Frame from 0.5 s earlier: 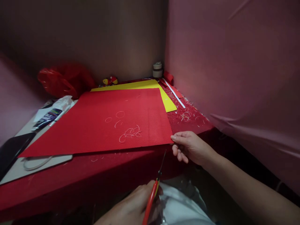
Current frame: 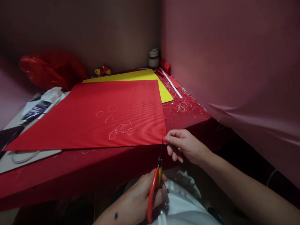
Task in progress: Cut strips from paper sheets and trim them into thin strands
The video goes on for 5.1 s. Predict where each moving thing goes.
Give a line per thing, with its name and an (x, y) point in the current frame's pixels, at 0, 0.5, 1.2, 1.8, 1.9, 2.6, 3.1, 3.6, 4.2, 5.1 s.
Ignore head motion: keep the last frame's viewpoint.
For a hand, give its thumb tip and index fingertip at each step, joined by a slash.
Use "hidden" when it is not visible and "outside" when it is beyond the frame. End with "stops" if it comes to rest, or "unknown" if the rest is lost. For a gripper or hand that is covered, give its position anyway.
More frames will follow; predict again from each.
red corrugated paper sheet: (107, 113) (109, 114) (109, 113) (108, 115) (107, 115) (104, 119) stops
left hand: (166, 189)/(167, 184) (167, 186)/(167, 183) (169, 184)/(166, 183) (168, 183)/(164, 191) (167, 183)/(163, 192) (163, 184)/(161, 186) (163, 180)/(160, 188) (164, 183)/(160, 191) (162, 182)/(159, 192) (166, 181)/(162, 198)
right hand: (163, 137)/(169, 143) (162, 139)/(166, 145) (161, 143)/(165, 146) (160, 143)/(164, 148) (160, 141)/(164, 147) (159, 150)/(162, 156) (160, 150)/(163, 156) (160, 142)/(163, 149) (161, 148)/(163, 155) (162, 142)/(164, 148)

